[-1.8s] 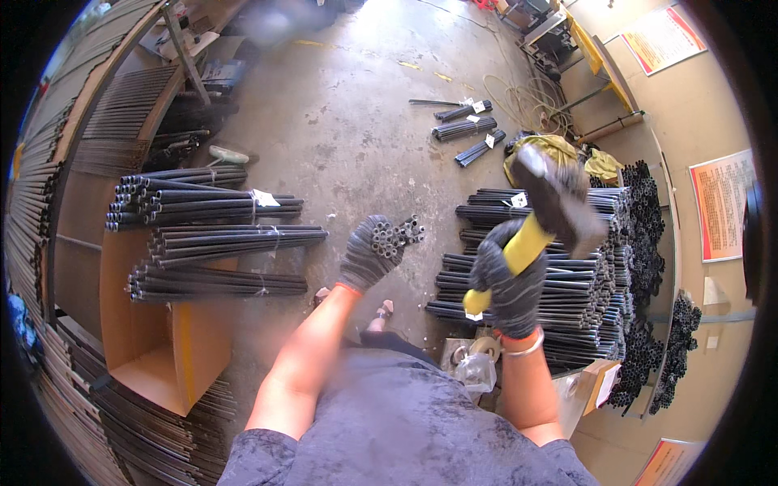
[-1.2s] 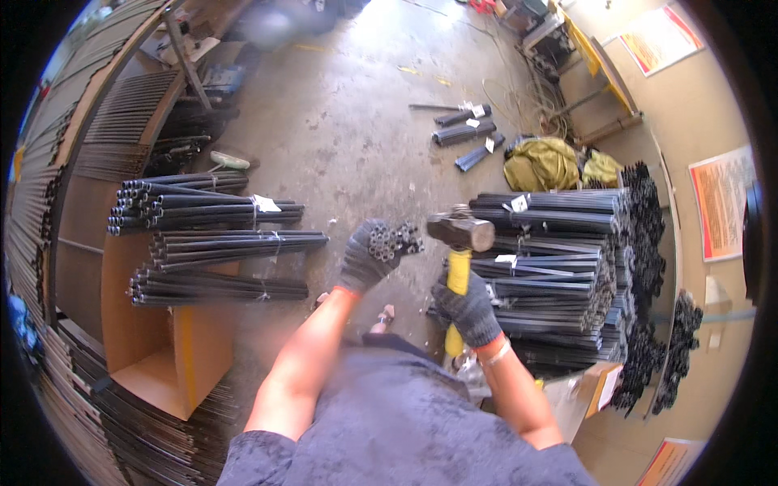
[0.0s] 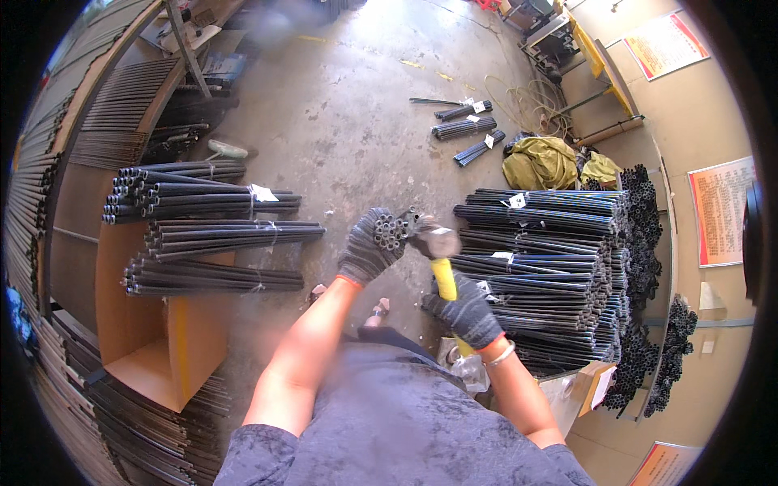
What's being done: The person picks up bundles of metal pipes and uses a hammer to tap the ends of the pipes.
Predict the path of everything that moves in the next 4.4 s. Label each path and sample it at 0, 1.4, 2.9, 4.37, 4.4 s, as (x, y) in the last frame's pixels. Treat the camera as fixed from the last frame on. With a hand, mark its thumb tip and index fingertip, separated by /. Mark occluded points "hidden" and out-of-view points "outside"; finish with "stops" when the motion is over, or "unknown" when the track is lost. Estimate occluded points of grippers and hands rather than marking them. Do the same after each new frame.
yellow-handled hammer: (444, 275) (432, 253) (457, 356) (431, 320) (430, 323)
bundle of thin dark metal pipes: (393, 231) (396, 236) (531, 175) (567, 211) (565, 211)
left hand: (405, 237)/(407, 225) (406, 240)/(402, 231) (532, 170)/(532, 160) (568, 206)/(572, 190) (563, 204)/(568, 188)
right hand: (434, 295)/(446, 291) (411, 279)/(421, 274) (449, 354)/(445, 362) (434, 314)/(424, 326) (432, 316)/(423, 328)

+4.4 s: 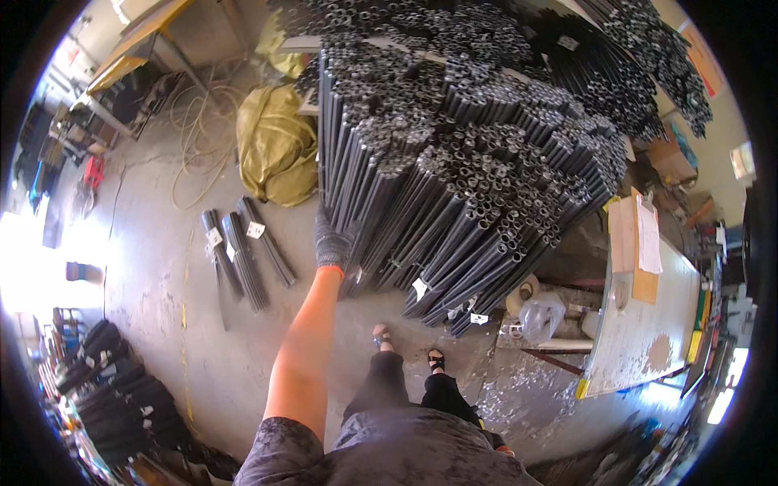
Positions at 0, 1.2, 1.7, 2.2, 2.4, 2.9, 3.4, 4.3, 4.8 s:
yellow-handled hammer: (484, 425) (455, 432) (483, 421) (513, 413) (514, 409) (515, 402) (536, 396) (502, 466) (502, 456)
bundle of wide dark metal pipes: outside outside outside outside outside outside (456, 481) (471, 442) (483, 433)
left hand: (356, 228)/(324, 205) (478, 475)/(469, 480) outside outside outside outside outside outside/(456, 483) (506, 485)/(474, 483)
right hand: (479, 427)/(486, 431) (463, 441)/(455, 433) (486, 428)/(485, 420) (518, 420)/(524, 414) (520, 417)/(524, 408) (519, 410)/(519, 398) (533, 407)/(534, 393) (505, 471)/(502, 462) (500, 471)/(497, 454)

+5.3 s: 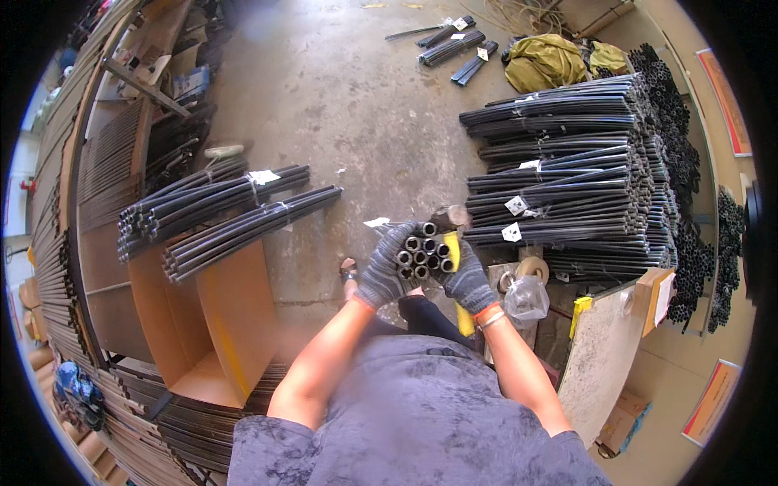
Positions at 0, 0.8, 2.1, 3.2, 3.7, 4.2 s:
yellow-handled hammer: (453, 255) (453, 240) (459, 244) (384, 260) (382, 234) (412, 231)
bundle of wide dark metal pipes: (422, 252) (427, 242) (351, 215) stops
left hand: (434, 272)/(431, 232) (438, 258)/(432, 221) (351, 235)/(358, 205) (351, 229)/(354, 208) (351, 231)/(358, 208) (344, 226)/(359, 214)
right hand: (434, 272)/(450, 245) (439, 258)/(449, 238) (404, 242)/(419, 233) (369, 270)/(385, 253) (365, 248)/(382, 233) (378, 245)/(395, 234)

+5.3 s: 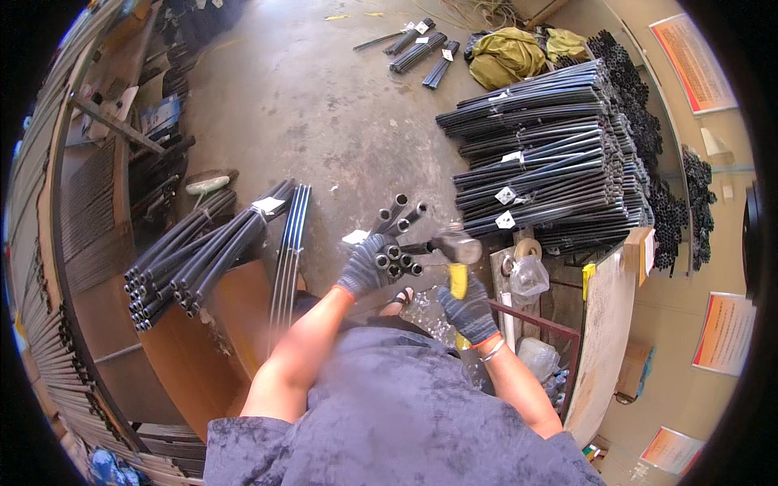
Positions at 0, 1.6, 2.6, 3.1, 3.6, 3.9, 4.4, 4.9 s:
yellow-handled hammer: (458, 279) (445, 299) (500, 276) (499, 322) (431, 287) (494, 302) (429, 296) (478, 225)
left hand: (404, 263)/(398, 247) (411, 268)/(406, 250) (409, 272)/(408, 252) (408, 269)/(407, 248) (411, 267)/(415, 250) (408, 266)/(410, 250) (408, 266)/(413, 256) (399, 290)/(393, 261)
right hand: (448, 286)/(458, 272) (439, 316)/(440, 302) (460, 290)/(468, 282) (443, 314)/(446, 298) (429, 299)/(433, 290) (443, 291)/(446, 289) (420, 305)/(425, 296) (459, 235)/(466, 237)

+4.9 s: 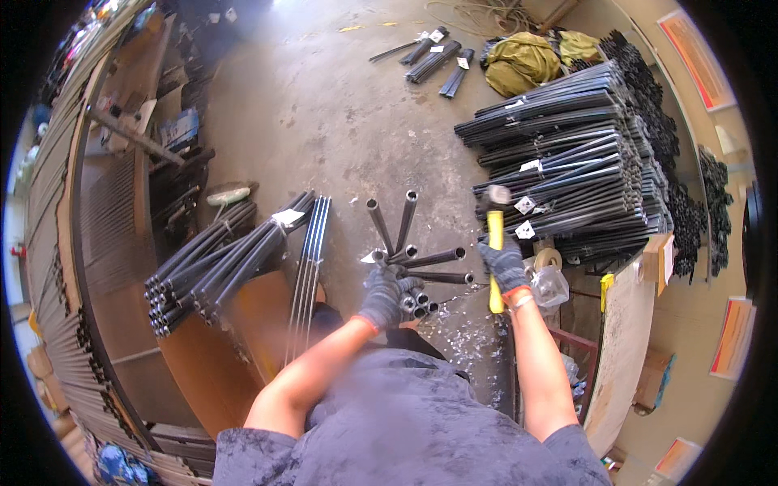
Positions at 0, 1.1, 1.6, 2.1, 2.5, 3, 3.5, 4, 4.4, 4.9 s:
yellow-handled hammer: (496, 238) (431, 302) (454, 284) (457, 279) (461, 300) (471, 268) (483, 267) (488, 267) (477, 279) (484, 279)
bundle of wide dark metal pipes: (405, 265) (407, 270) (430, 281) (431, 280) (439, 275) (436, 277) (441, 267) (423, 244) (431, 247) (430, 254)
left hand: (416, 303)/(411, 274) (407, 263)/(419, 249) (425, 328)/(434, 249) (451, 272)/(456, 249) (461, 256)/(460, 237) (432, 249)/(454, 258) (439, 277)/(443, 243) (434, 257)/(424, 226) (434, 266)/(429, 237) (428, 269)/(422, 238)
right hand: (476, 248)/(484, 250) (424, 302)/(417, 303) (445, 278)/(435, 270) (445, 286)/(441, 271) (462, 289)/(455, 283) (456, 271)/(454, 263) (466, 280)/(471, 268) (474, 287)/(486, 272) (476, 291)/(490, 278) (473, 294)/(483, 283)

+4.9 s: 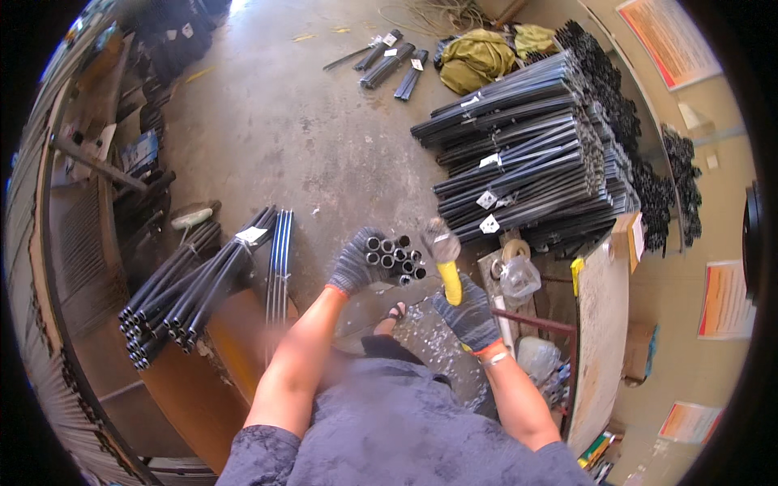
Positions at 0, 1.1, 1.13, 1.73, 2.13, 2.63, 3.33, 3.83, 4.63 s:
yellow-handled hammer: (450, 278) (514, 280) (491, 289) (423, 275) (424, 278) (451, 236) (473, 257) (447, 289) (452, 298)
left hand: (394, 274)/(385, 244) (401, 273)/(390, 243) (402, 273)/(391, 243) (415, 273)/(414, 242) (412, 272)/(406, 243) (406, 268)/(399, 245) (407, 267)/(399, 241) (397, 256)/(388, 237) (397, 250)/(389, 237)
right hand: (441, 294)/(449, 282) (468, 279)/(479, 272) (466, 282)/(476, 274) (407, 305)/(413, 296) (411, 302)/(419, 288) (423, 274)/(434, 265) (446, 240)/(456, 231) (437, 287)/(444, 278) (441, 292)/(448, 276)

